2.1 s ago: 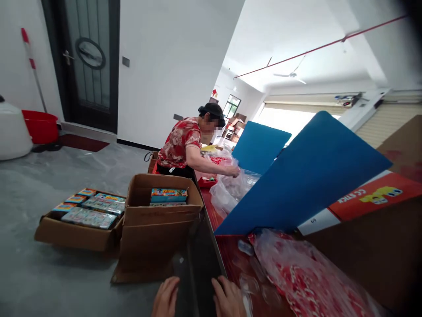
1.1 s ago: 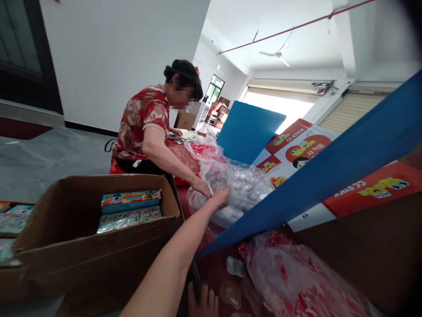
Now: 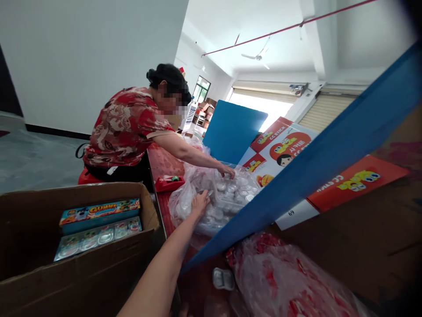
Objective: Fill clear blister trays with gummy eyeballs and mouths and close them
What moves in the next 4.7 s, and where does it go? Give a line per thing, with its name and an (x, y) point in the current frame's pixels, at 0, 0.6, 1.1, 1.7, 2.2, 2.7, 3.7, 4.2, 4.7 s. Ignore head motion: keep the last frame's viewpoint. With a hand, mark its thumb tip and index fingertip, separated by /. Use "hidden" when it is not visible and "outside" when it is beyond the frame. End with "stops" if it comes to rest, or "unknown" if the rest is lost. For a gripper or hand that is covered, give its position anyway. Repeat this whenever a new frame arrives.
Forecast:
stack of clear plastic blister lids: hidden (152, 217) hidden hidden hidden outside outside outside hidden
left hand: (209, 196)/(206, 193) (158, 216)/(161, 217) unknown

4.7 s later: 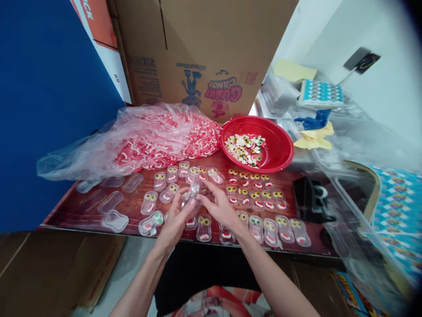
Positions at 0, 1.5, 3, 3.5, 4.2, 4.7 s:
stack of clear plastic blister lids: (192, 193) (186, 195) (190, 195) (197, 195) (200, 194) (212, 196)
left hand: (195, 201)/(190, 190) (189, 198)/(183, 191) (194, 197)/(188, 191) (200, 198)/(194, 194) (204, 197)/(197, 191) (217, 203)/(209, 192)
right hand: (198, 196)/(198, 179) (227, 176)/(230, 170) (229, 175)/(227, 172) (228, 177)/(225, 168) (226, 178)/(222, 169) (218, 201)/(217, 190)

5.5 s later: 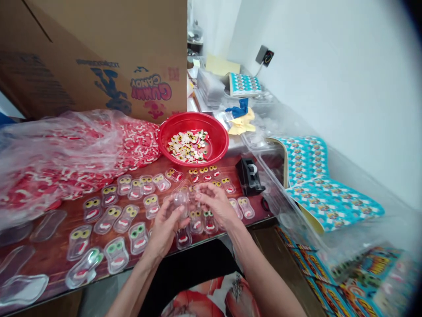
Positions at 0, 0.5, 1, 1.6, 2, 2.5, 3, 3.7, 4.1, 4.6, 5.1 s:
stack of clear plastic blister lids: (178, 202) (166, 203) (168, 206) (177, 204) (180, 203) (177, 205) (169, 206) (174, 206) (175, 209) (178, 211) (188, 215)
clear plastic blister lid: (194, 193) (228, 184) (228, 183) (230, 183) stops
left hand: (184, 207)/(177, 197) (171, 209)/(163, 206) (174, 212)/(165, 210) (182, 211)/(174, 205) (186, 212)/(179, 202) (181, 213)/(174, 202) (175, 212)/(168, 204) (179, 211)/(174, 206) (178, 214)/(172, 211) (181, 214)/(177, 209) (187, 219)/(189, 209)
right hand: (195, 196)/(197, 190) (226, 183)/(231, 179) (227, 183)/(230, 180) (229, 183)/(230, 181) (210, 193)/(208, 185) (187, 206)/(186, 199) (217, 189)/(222, 185) (217, 191)/(221, 186) (216, 192)/(220, 186) (219, 192)/(219, 188) (201, 198)/(198, 194)

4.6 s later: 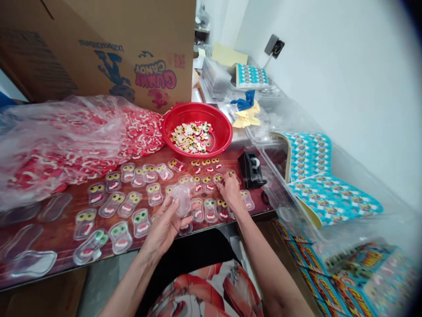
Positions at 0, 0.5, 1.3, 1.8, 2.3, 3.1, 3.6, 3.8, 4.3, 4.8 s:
stack of clear plastic blister lids: (181, 198) (191, 203) (189, 184) (187, 191) (186, 194) (187, 195) (189, 193) stops
left hand: (184, 201)/(180, 197) (190, 206)/(191, 198) (189, 181)/(191, 175) (186, 191)/(187, 182) (186, 193)/(187, 185) (187, 193)/(188, 187) (187, 193)/(188, 185) (188, 192)/(187, 183) (189, 194)/(183, 177) (192, 192)/(186, 178)
right hand: (221, 184)/(220, 180) (203, 188)/(201, 184) (225, 169)/(225, 165) (225, 165)/(225, 164) (221, 166)/(222, 163) (222, 165)/(223, 163) (220, 165)/(221, 160) (220, 166)/(221, 160) (221, 168)/(222, 162) (226, 165)/(225, 161)

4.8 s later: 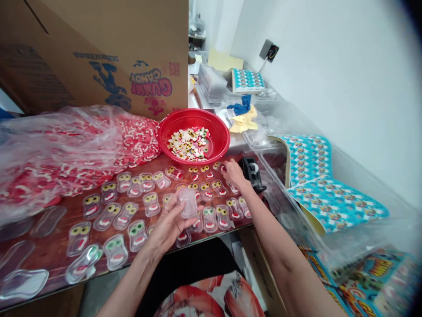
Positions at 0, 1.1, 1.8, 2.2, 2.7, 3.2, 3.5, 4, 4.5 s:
stack of clear plastic blister lids: (188, 203) (189, 204) (185, 204) (185, 201) (183, 200) (178, 203) stops
right hand: (225, 171)/(223, 167) (223, 171)/(215, 167) (225, 172)/(218, 162) (187, 209)/(184, 189) (188, 211)/(187, 193) (208, 175)/(211, 171) (205, 175)/(208, 173) (204, 175)/(208, 172) (210, 175)/(208, 173)

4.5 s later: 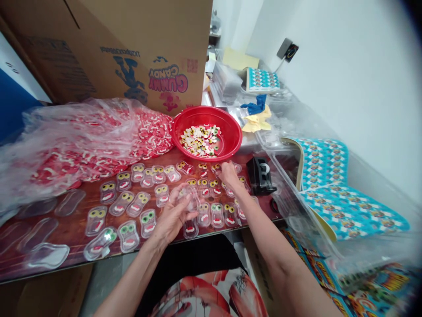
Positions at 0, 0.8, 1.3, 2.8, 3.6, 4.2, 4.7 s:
stack of clear plastic blister lids: (189, 197) (185, 201) (185, 202) (180, 173) hidden hidden hidden
left hand: (193, 198)/(188, 184) (187, 199)/(186, 188) (186, 200)/(186, 189) (187, 172)/(185, 169) (180, 171)/(182, 163) (176, 165)/(178, 163) (181, 164)/(177, 160)
right hand: (219, 172)/(217, 171) (186, 204)/(187, 204) (187, 205)/(186, 209) (203, 178)/(208, 173) (197, 174)/(201, 167) (197, 175)/(197, 168) (198, 176)/(197, 167)

